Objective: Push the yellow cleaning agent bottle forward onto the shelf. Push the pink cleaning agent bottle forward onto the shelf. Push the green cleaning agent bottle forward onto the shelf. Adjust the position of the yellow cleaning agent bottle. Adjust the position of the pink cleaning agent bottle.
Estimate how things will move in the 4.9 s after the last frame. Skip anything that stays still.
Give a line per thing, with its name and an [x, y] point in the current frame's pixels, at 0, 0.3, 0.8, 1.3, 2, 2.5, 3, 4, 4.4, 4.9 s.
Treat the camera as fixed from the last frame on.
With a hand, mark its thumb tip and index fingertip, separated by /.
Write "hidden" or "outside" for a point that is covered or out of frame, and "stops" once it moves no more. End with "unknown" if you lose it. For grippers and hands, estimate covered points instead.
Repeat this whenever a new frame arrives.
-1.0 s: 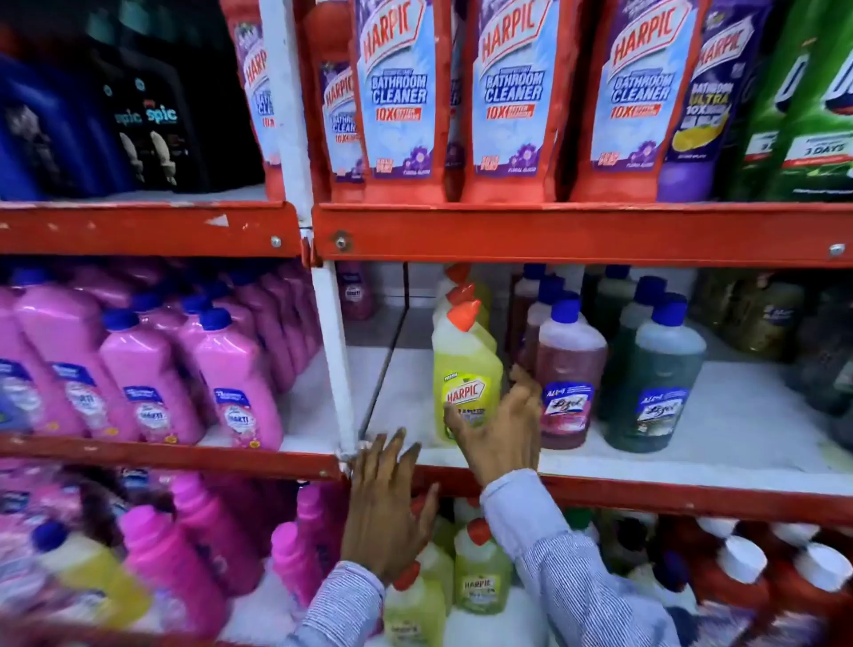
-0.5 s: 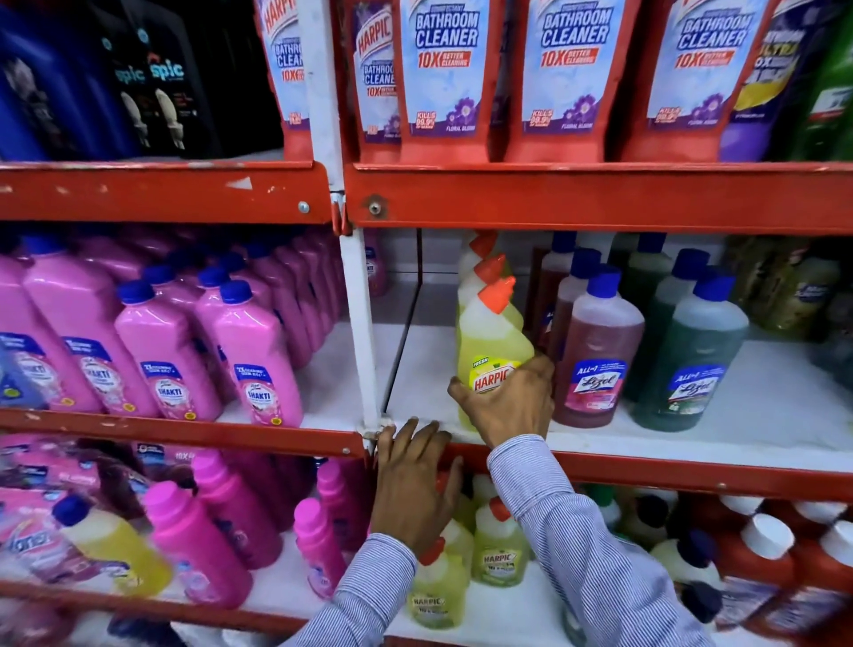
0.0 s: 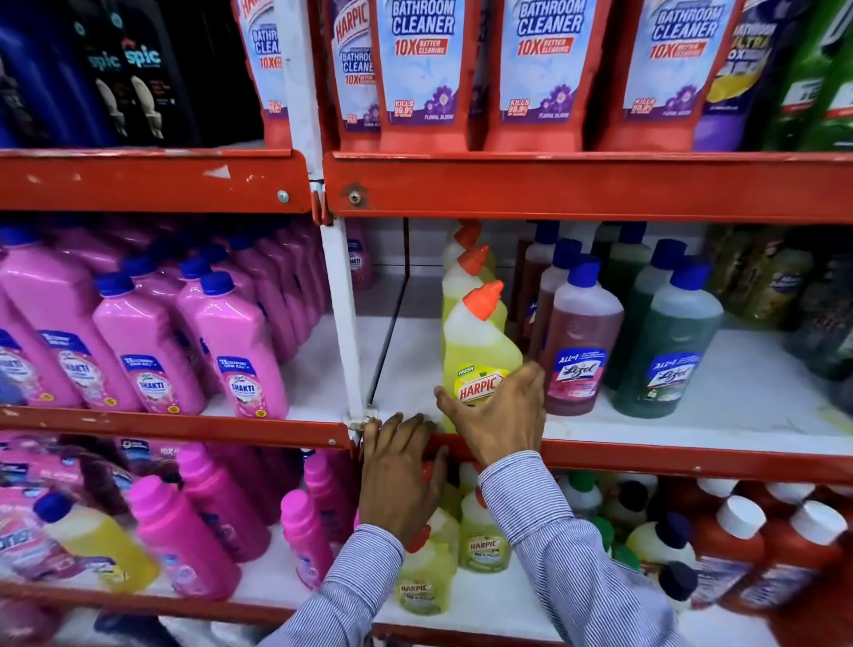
pink Lizol bottle with blue cap: [580, 340] [580, 340] [584, 343] [592, 360] stops
green Lizol bottle with blue cap: [669, 341] [669, 341] [669, 341] [669, 341] [676, 345] [696, 372] stops
left hand: [441, 453]/[433, 433] [444, 451]/[433, 430] [444, 449]/[431, 433] [444, 452]/[431, 435] [444, 452]/[430, 439] [444, 451]/[430, 440] [450, 444]/[432, 430] [467, 429]/[449, 393] [549, 440]/[543, 423] [577, 420]/[549, 406]
right hand: [437, 390]/[511, 369] [536, 390]/[584, 375] [539, 389]/[606, 381] [548, 409]/[614, 394] [624, 382]/[696, 372] [639, 403]/[718, 399] [579, 425]/[578, 408] [497, 436]/[504, 393] [606, 439]/[634, 401] [602, 440]/[609, 390]

